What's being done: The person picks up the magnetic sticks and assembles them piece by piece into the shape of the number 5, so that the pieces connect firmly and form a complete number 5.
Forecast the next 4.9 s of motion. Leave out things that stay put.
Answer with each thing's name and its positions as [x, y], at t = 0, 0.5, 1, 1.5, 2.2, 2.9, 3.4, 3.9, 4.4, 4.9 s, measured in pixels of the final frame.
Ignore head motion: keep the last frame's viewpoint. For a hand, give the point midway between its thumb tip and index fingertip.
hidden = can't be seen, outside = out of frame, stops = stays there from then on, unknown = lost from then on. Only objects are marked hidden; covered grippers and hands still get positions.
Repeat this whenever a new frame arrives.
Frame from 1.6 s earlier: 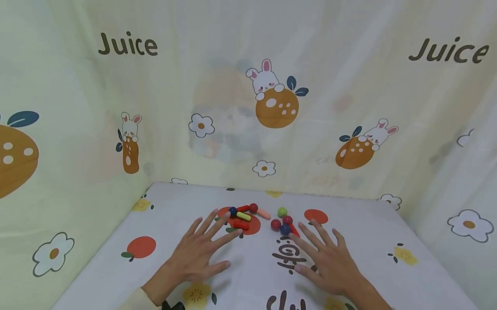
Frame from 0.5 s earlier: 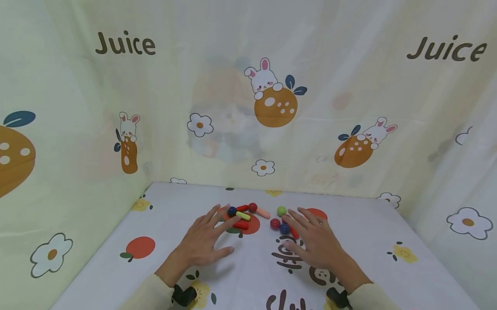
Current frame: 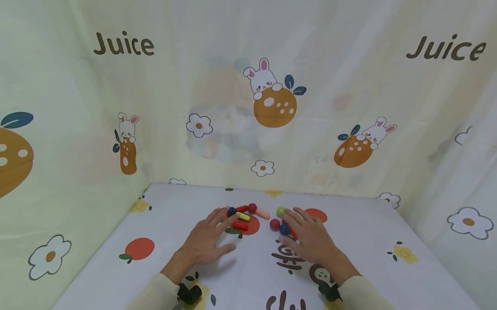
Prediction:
left hand: [245, 228] [245, 224] [245, 220] [246, 218] [248, 217] [248, 217] [248, 219] stops
right hand: [286, 224] [284, 220] [281, 216] [282, 217] [279, 221] [278, 222] [279, 222] [280, 223] [277, 224] [276, 227]

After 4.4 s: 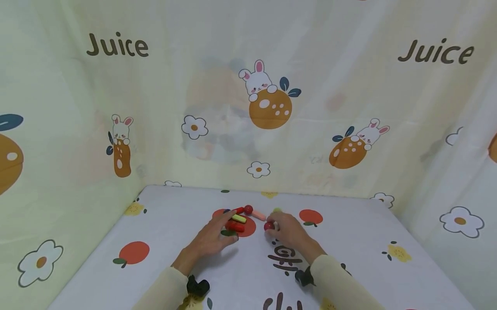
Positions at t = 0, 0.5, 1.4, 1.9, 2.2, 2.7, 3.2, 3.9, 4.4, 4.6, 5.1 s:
red magnetic ball: [269, 226] [269, 230] [270, 236] [270, 240] [270, 242] [269, 241] [272, 242] [270, 242] [267, 246] [263, 248] [257, 247]
right hand: [273, 225] [272, 228] [274, 233] [274, 239] [273, 240] [273, 238] [278, 237] [279, 238] [280, 241] [277, 239] [266, 242]

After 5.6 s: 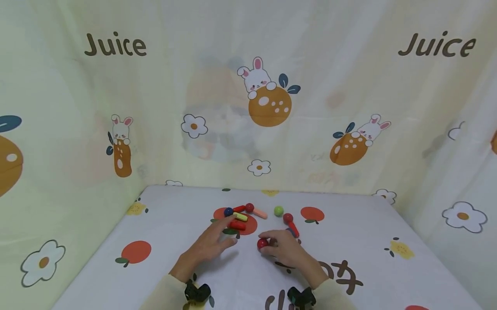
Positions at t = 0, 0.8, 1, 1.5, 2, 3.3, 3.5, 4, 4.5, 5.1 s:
red magnetic ball: [262, 245] [270, 239] [270, 237] [271, 238] stops
left hand: [246, 225] [246, 224] [246, 225] [245, 225] [246, 226] [250, 224] [250, 225] [248, 226] [250, 225] [256, 228]
right hand: [268, 241] [275, 234] [275, 234] [276, 235] [278, 233] [281, 234] stops

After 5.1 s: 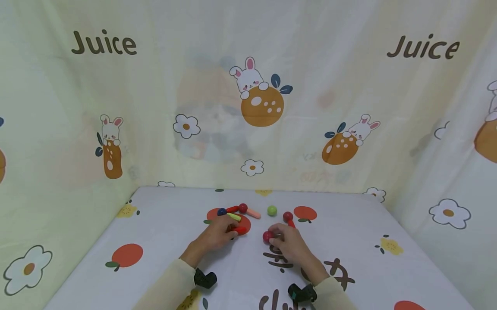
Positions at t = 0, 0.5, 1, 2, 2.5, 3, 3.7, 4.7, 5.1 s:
red magnetic stick: [239, 230] [244, 231] [248, 233] [253, 235] stops
left hand: [250, 228] [254, 231] [256, 233] [261, 234] stops

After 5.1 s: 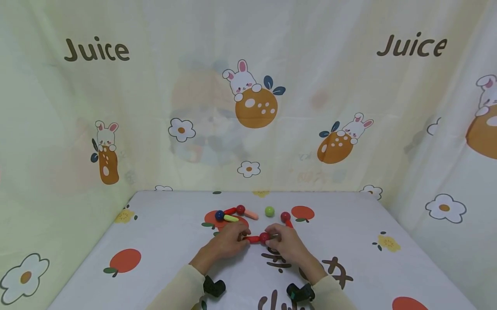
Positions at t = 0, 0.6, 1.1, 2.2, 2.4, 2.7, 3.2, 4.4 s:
left hand: [259, 235] [254, 231] [247, 226] [234, 214] stops

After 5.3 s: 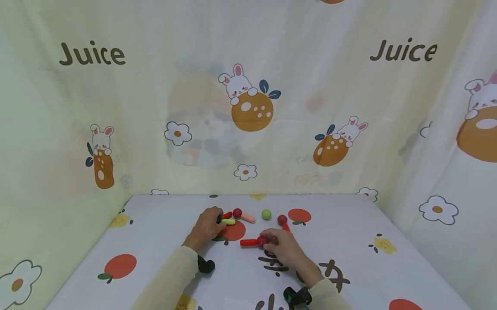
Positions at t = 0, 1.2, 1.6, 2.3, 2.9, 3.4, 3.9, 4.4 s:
dark blue magnetic ball: [219, 219] [218, 219] [217, 220] [214, 224] [212, 225] [216, 227] [220, 228] [222, 230]
yellow magnetic stick: [228, 221] [255, 232] stops
left hand: [234, 220] [232, 221] [232, 222] [229, 226] [227, 226] [232, 227] [236, 228] [239, 229]

